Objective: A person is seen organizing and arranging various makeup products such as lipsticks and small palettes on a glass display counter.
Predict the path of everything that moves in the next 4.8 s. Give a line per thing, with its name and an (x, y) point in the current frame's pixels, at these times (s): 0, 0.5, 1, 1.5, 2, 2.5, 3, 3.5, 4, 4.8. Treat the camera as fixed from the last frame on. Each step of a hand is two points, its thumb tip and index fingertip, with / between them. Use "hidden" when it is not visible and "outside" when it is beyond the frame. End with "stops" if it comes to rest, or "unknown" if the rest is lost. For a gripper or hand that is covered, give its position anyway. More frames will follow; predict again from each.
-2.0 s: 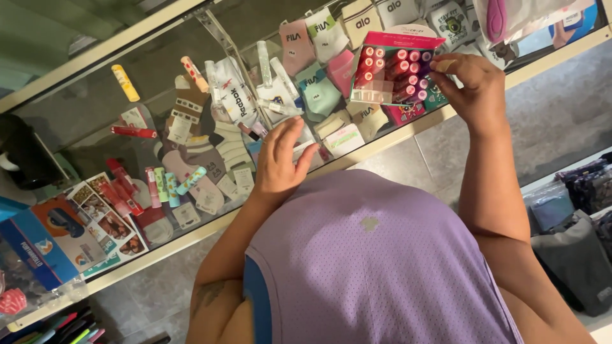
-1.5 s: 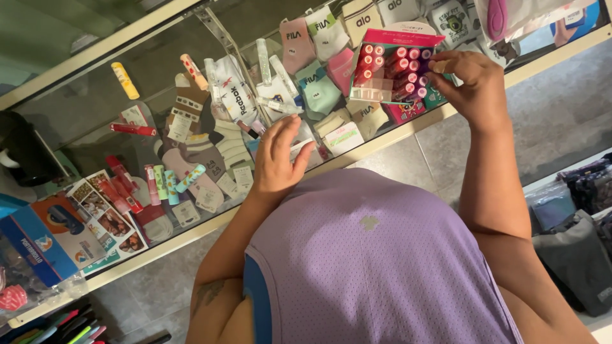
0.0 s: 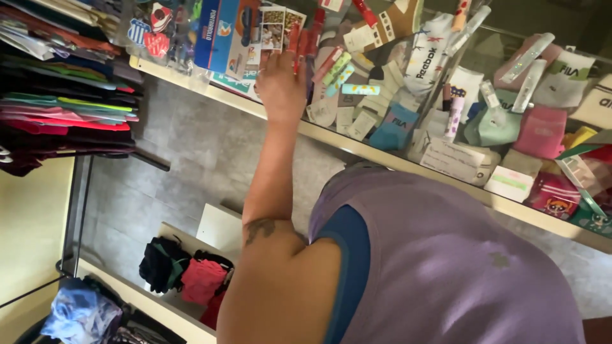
pink lip gloss tube: (295, 44) (293, 42) (410, 55) (532, 177) (586, 203) outside outside hidden hidden outside
red lip gloss tube: (364, 11) (364, 11) (364, 11) (364, 11) (364, 11) (364, 11) (364, 11) (364, 11) (366, 15) (501, 97)
left hand: (307, 58)/(297, 59) (288, 58)/(278, 57) (407, 66)/(415, 56) (540, 179)/(556, 174) (546, 199)/(570, 182) (526, 186)/(540, 169) (519, 178)/(528, 164) (409, 107)/(404, 108) (350, 20)/outside (497, 93)/(516, 84)

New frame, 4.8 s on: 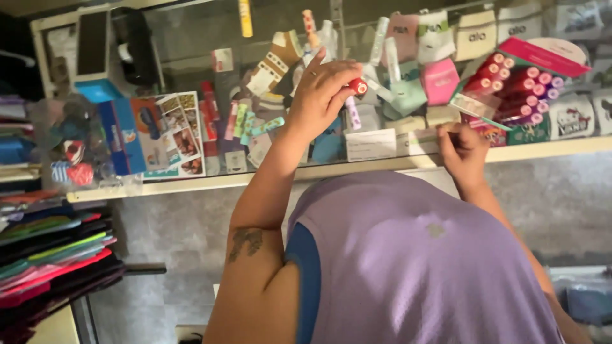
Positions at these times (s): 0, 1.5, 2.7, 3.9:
red lip gloss tube: (356, 86) (469, 91) hidden (490, 97)
bright red lip gloss tube: (208, 120) (208, 120) (204, 122) (435, 131)
left hand: (352, 85)/(358, 73) (463, 100)/(465, 86) (215, 140)/(207, 144) (437, 135)/(444, 111)
right hand: (442, 130)/(441, 133) (443, 130)/(443, 135) (433, 129)/(439, 134) (438, 145)/(452, 129)

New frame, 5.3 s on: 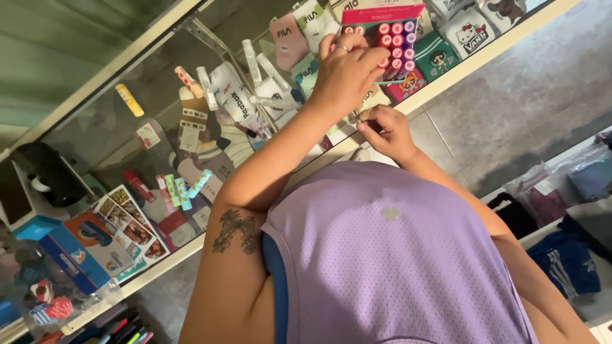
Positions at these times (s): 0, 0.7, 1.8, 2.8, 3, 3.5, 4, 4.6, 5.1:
dark red lip gloss tube: (139, 186) (139, 186) (139, 186) (200, 130) (281, 126) (314, 133) (339, 145) stops
left hand: (379, 68)/(385, 58) (377, 60)/(384, 55) (230, 192)/(237, 196) (203, 148)/(192, 139) (286, 132)/(271, 118) (314, 131)/(310, 116) (333, 147)/(337, 133) stops
right hand: (359, 123)/(361, 122) (359, 122)/(361, 122) (336, 112)/(337, 116) (318, 123)/(315, 118) (290, 148)/(286, 119) (306, 143)/(311, 126) (329, 155)/(335, 136) stops

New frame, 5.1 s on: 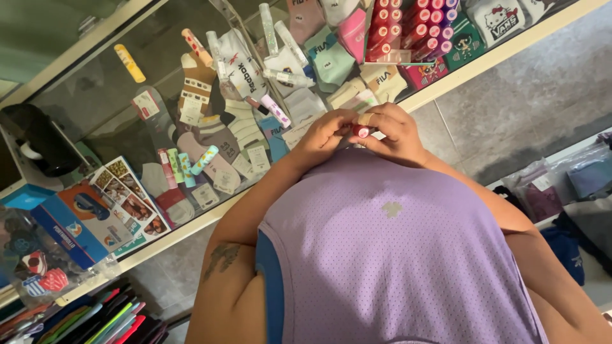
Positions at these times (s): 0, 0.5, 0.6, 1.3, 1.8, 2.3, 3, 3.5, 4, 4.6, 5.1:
dark red lip gloss tube: (360, 131) (360, 131) (360, 129) (414, 72) (414, 50) (414, 43) stops
light pink lip gloss tube: (167, 168) (167, 168) (167, 168) (167, 168) (167, 168) (167, 168) (167, 168) (167, 168) (164, 165) (191, 148) (287, 116)
left hand: (352, 130)/(360, 119) (359, 136)/(361, 119) (358, 133)/(361, 120) (353, 133)/(358, 105) (351, 131)/(358, 109) (352, 134)/(358, 123) (302, 164)/(304, 165) (242, 177)/(250, 176) (161, 189)/(154, 187) (184, 157)/(175, 150) (287, 122)/(275, 110)
right hand: (351, 137)/(357, 120) (352, 139)/(362, 120) (355, 139)/(363, 122) (410, 76)/(426, 66) (417, 59)/(426, 55) (432, 105)/(437, 90) (371, 149)/(362, 138) (362, 148)/(356, 141) (285, 132)/(277, 142) (266, 131)/(251, 122) (279, 122)/(274, 107)

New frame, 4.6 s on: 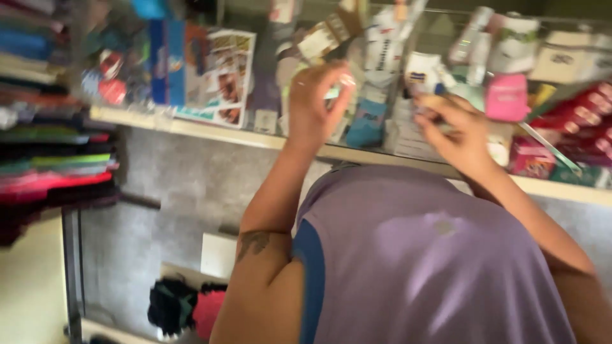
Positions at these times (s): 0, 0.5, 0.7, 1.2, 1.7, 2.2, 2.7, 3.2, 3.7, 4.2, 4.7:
light pink lip gloss tube: (344, 80) (449, 119) (465, 131) (503, 145) (589, 129) (588, 126) (591, 127) (590, 126) (596, 127) stops
left hand: (348, 84)/(348, 73) (458, 125)/(467, 108) (477, 139)/(491, 122) (513, 151)/(527, 139) (589, 135)/(603, 124) (584, 131)/(599, 121) (583, 132)/(597, 122) (571, 132)/(598, 119) (558, 124)/(576, 98) (455, 110)/(462, 104) (449, 87)/(458, 78)
right hand: (424, 117)/(423, 100) (446, 119)/(454, 104) (455, 132)/(469, 120) (482, 156)/(501, 150) (486, 162)/(488, 171) (488, 161)/(490, 170) (488, 161)/(489, 169) (488, 161)/(490, 170) (484, 161)/(485, 168) (476, 162)/(480, 169) (487, 158)/(492, 165)

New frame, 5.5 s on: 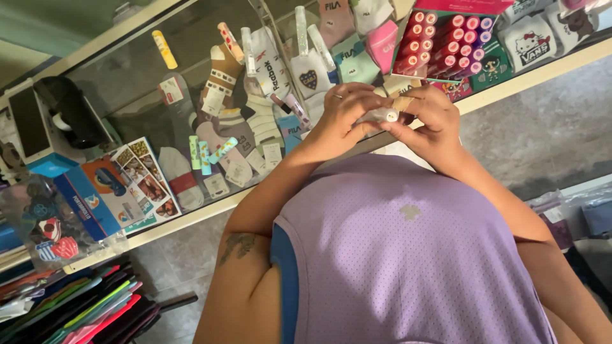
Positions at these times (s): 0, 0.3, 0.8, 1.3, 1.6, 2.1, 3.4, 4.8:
clear lip gloss tube: (381, 116) (384, 115) (397, 118) (472, 26) (449, 28) stops
clear lip gloss tube: (301, 31) (301, 31) (301, 31) (301, 31) (301, 31) (301, 31) (380, 107) (453, 46)
left hand: (384, 125)/(386, 102) (385, 123)/(387, 104) (386, 123)/(392, 105) (380, 122)/(386, 103) (379, 121)/(386, 107) (377, 116)/(382, 105) (370, 112)/(371, 94) (367, 111)/(365, 109)
right hand: (383, 121)/(393, 103) (384, 121)/(396, 105) (392, 126)/(405, 108) (484, 28)/(494, 21) (449, 26)/(454, 15) (443, 26)/(451, 14) (383, 117)/(393, 100) (467, 53)/(482, 48)

